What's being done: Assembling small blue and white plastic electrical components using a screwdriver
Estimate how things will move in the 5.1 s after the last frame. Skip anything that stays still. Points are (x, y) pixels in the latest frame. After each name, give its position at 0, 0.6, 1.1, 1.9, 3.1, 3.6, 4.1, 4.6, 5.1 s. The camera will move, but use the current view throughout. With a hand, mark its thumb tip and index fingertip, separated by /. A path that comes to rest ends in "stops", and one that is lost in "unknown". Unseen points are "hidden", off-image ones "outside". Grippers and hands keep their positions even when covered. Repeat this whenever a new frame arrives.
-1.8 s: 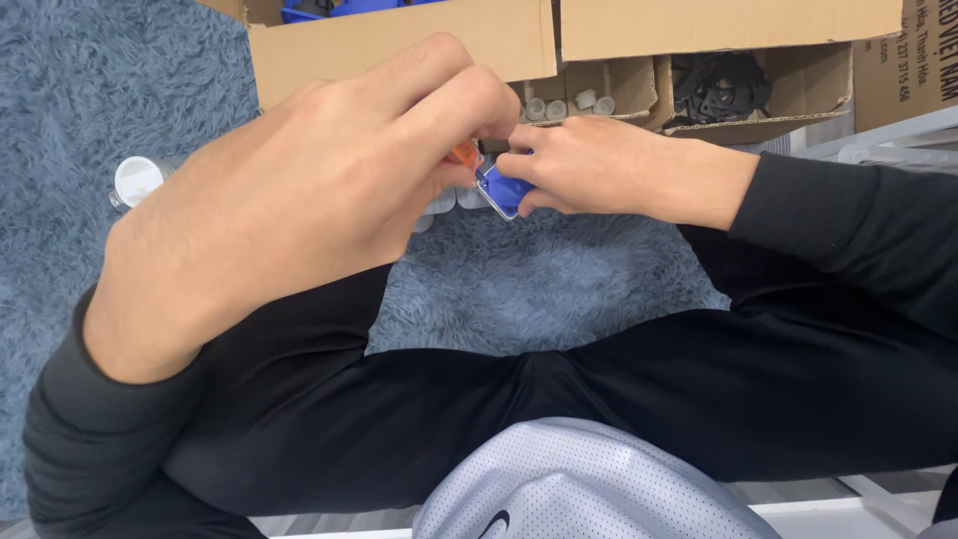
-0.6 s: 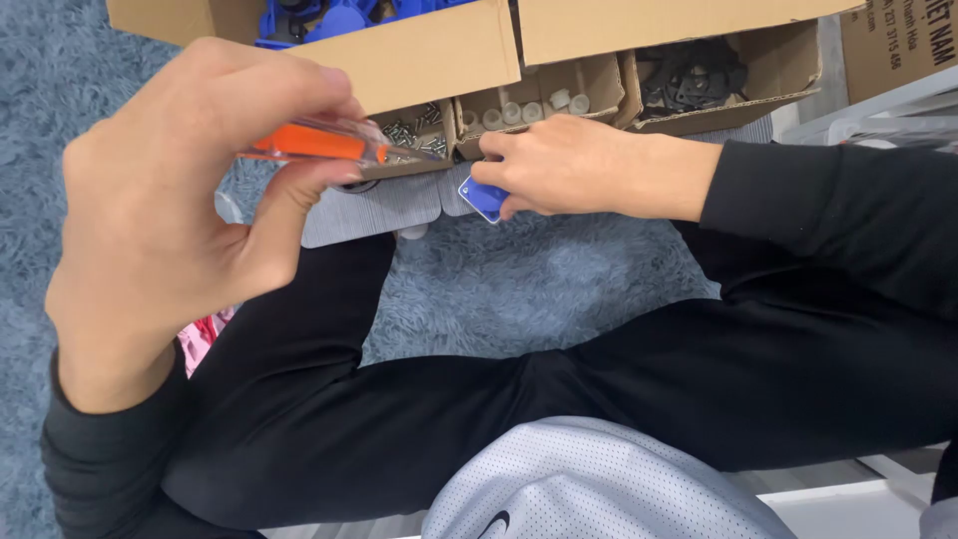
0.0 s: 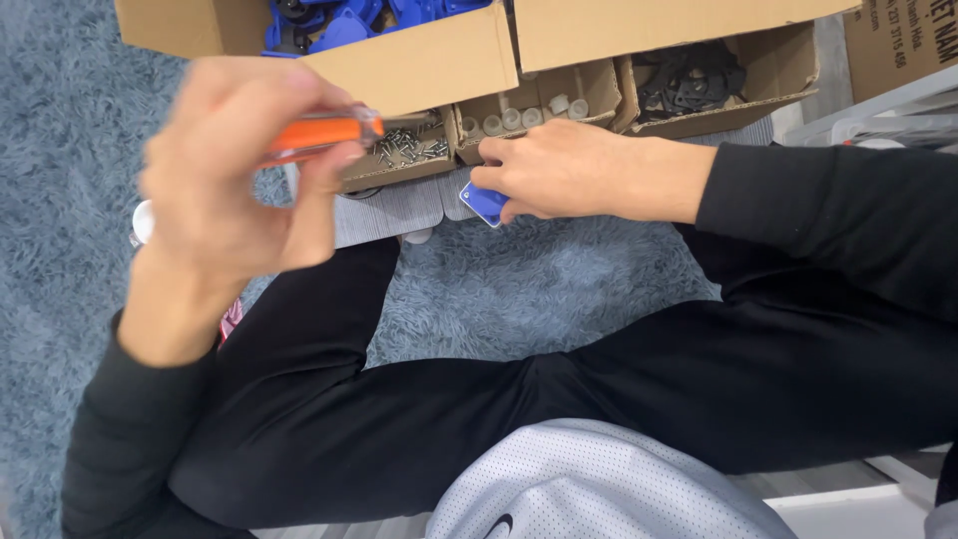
orange-handled screwdriver: (332, 133) (367, 143) (316, 183) (198, 193) (233, 175) (323, 220) (386, 223) (413, 204) (400, 164)
left hand: (345, 129)/(330, 98) (387, 133)/(403, 129) (316, 179)/(312, 160) (197, 186)/outside (240, 173)/(62, 94) (359, 224)/(295, 153) (416, 234)/(405, 183) (443, 208)/(437, 158) (455, 160)/(411, 118)
right hand: (506, 225)/(495, 180) (506, 227)/(493, 181) (508, 229)/(495, 189) (477, 180)/(460, 164) (490, 170)/(479, 164) (509, 207)/(462, 169) (508, 214)/(483, 187) (504, 211)/(490, 183) (511, 210)/(485, 176)

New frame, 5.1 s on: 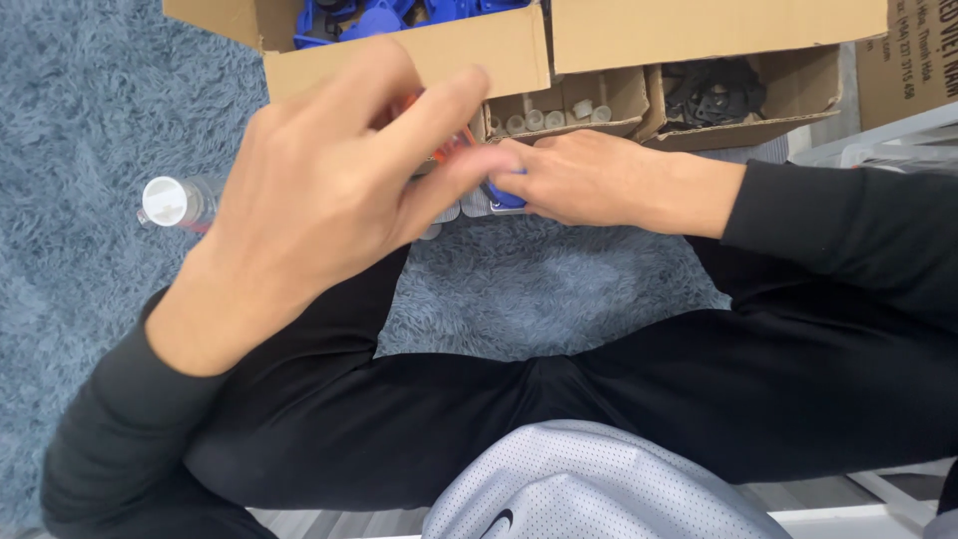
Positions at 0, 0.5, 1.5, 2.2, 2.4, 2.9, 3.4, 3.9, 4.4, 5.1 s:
orange-handled screwdriver: (446, 145) (476, 181) hidden hidden hidden (479, 185) (477, 198) (474, 211) (471, 187) (457, 198)
left hand: (501, 145)/(460, 101) (426, 178)/(440, 187) (504, 159)/(490, 115) (510, 129)/(463, 104) (505, 158)/(476, 128) (444, 199)/(498, 175) (482, 147)/(428, 143) (416, 232)/(497, 221) (481, 147)/(428, 158) (485, 214)/(481, 175)

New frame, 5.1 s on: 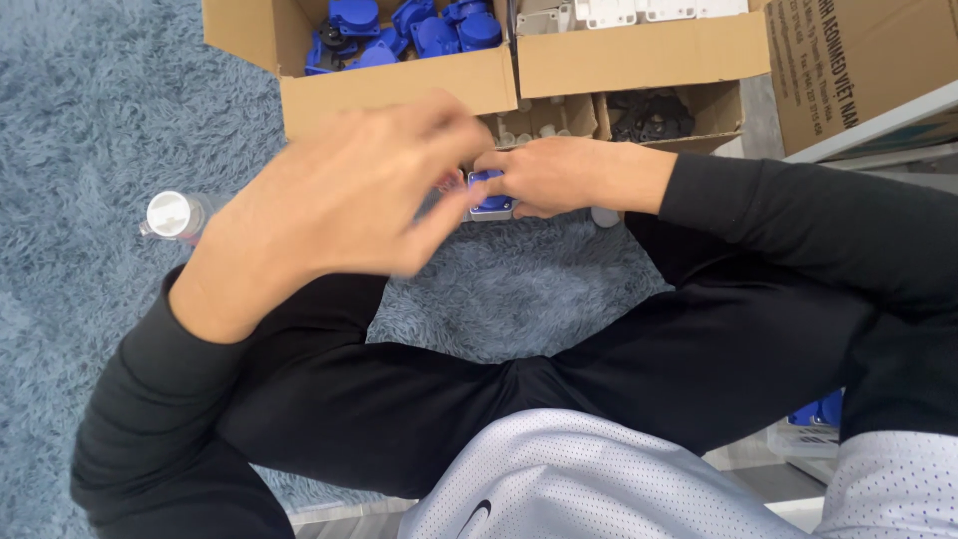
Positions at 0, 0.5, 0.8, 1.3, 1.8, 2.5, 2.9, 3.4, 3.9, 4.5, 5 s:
orange-handled screwdriver: (449, 180) (451, 165) (453, 156) (453, 154) (454, 152) hidden hidden hidden hidden hidden hidden
left hand: (470, 192)/(468, 163) (457, 177)/(444, 176) (411, 194)/(455, 185) (498, 150)/(419, 144) (411, 185)/(453, 180) (479, 147)/(444, 153) (402, 183)/(451, 183) (495, 137)/(451, 131) (418, 193)/(469, 188) (428, 184)/(470, 177) (433, 257)/(459, 270)
right hand: (522, 218)/(481, 189) (521, 219)/(480, 189) (521, 218)/(481, 191) (521, 217)/(484, 189) (521, 218)/(484, 192) (522, 218)/(484, 191) (522, 218)/(488, 194) (524, 217)/(486, 192) (523, 215)/(486, 195) (539, 193)/(491, 196) (517, 200)/(497, 187)

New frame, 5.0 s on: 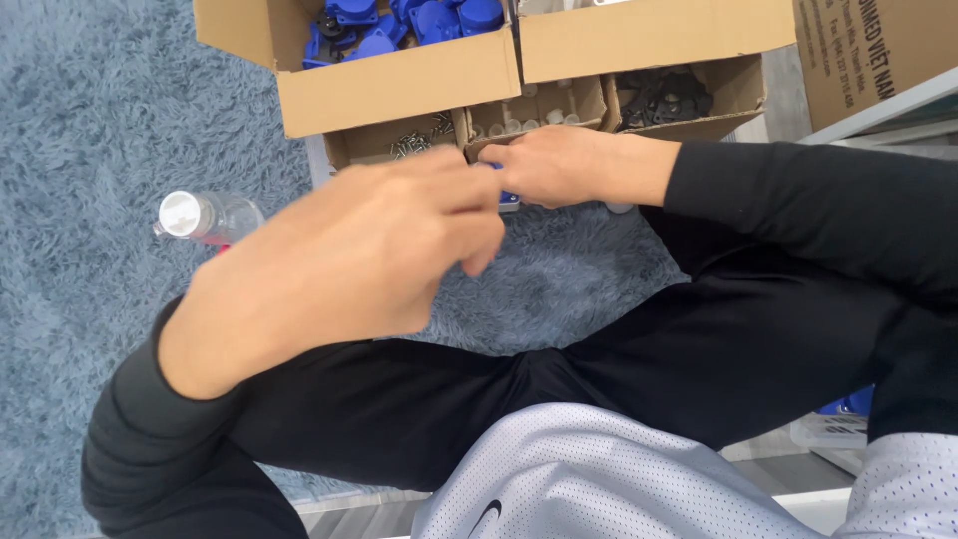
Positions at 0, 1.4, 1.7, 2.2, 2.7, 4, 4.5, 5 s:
white socket box with blue lid: (506, 195) (492, 153) (497, 129) (468, 94) (477, 84) (486, 84) (473, 95) (477, 99)
left hand: (426, 255)/(452, 267) (443, 109)/(434, 47) (456, 138)/(501, 89) (471, 154)/(424, 71) (458, 145)/(430, 17) (478, 158)/(443, 27) (479, 158)/(449, 34) (469, 120)/(488, 100)
right hand: (520, 188)/(499, 174) (532, 152)/(486, 112) (527, 133)/(484, 127) (501, 147)/outside (500, 146)/(473, 41) (495, 149)/(477, 18) (485, 126)/(481, 89) (515, 91)/outside

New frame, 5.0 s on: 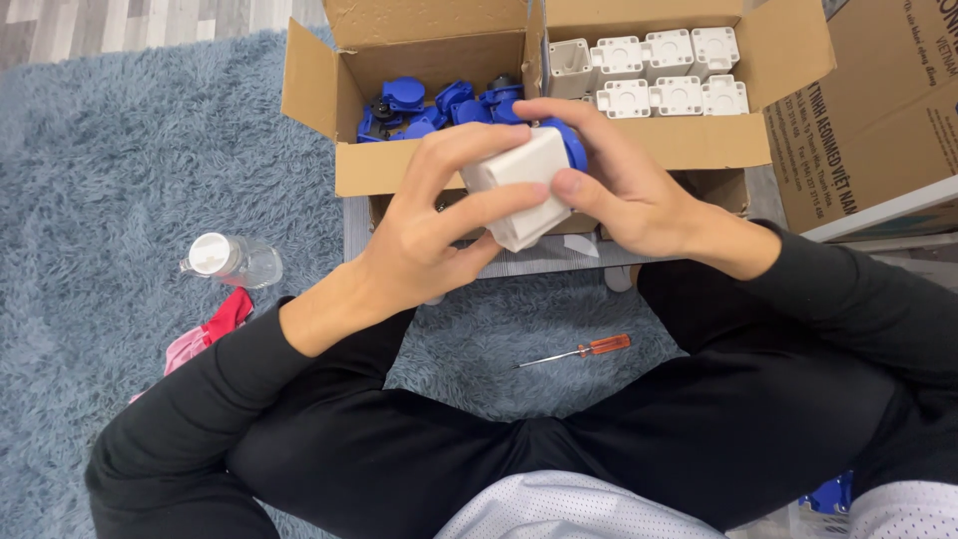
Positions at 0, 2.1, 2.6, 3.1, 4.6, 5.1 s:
white socket box with blue lid: (524, 183) outside (917, 501) hidden hidden hidden
blue socket with black terminal back: hidden hidden hidden hidden (468, 185) (488, 192)
right hand: (558, 180)/(523, 106) (935, 492)/outside (909, 495)/(918, 478) (922, 450)/(928, 448) (671, 216)/(669, 207) (641, 140)/(593, 132)

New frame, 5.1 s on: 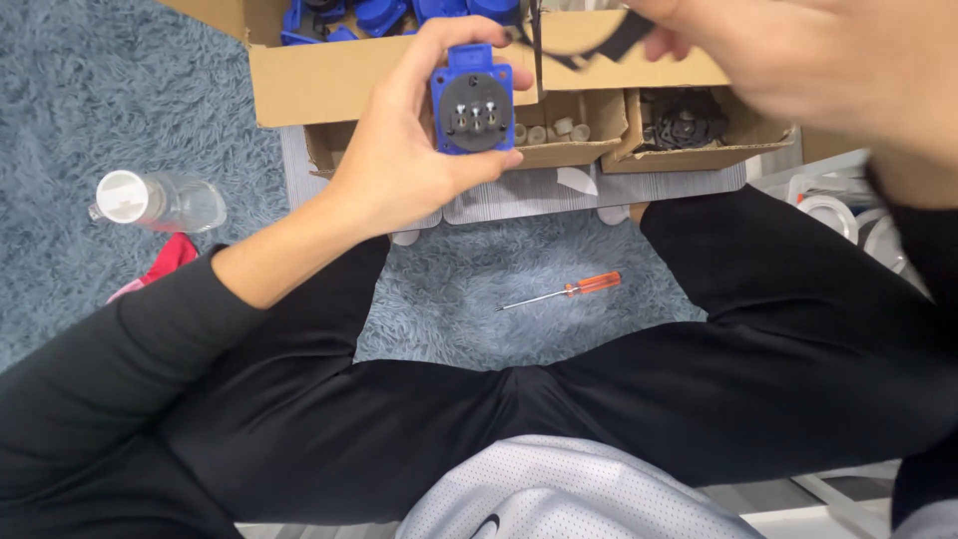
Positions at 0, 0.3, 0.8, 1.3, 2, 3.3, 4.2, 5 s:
blue socket with black terminal back: (473, 103) (484, 106) (510, 130) (500, 123) (502, 127) (512, 129) (513, 108) (517, 74)
black rubber gasket: (581, 40) (536, 48) (510, 120) (503, 119) (504, 126) (514, 127) (513, 101) (518, 66)
left hand: (520, 159)/(501, 46) (539, 166)/(511, 35) (467, 176)/(534, 41) (447, 147)/(518, 23) (469, 110)/(517, 34) (485, 133)/(503, 20) (466, 78)/(482, 66) (492, 132)/(483, 98)
right hand: (695, 19)/(624, 6) (577, 16)/(593, 9) (551, 94)/(553, 105) (544, 105)/(535, 102) (545, 90)/(543, 76) (548, 98)/(562, 89) (564, 82)/(565, 67) (559, 131)/(582, 69)

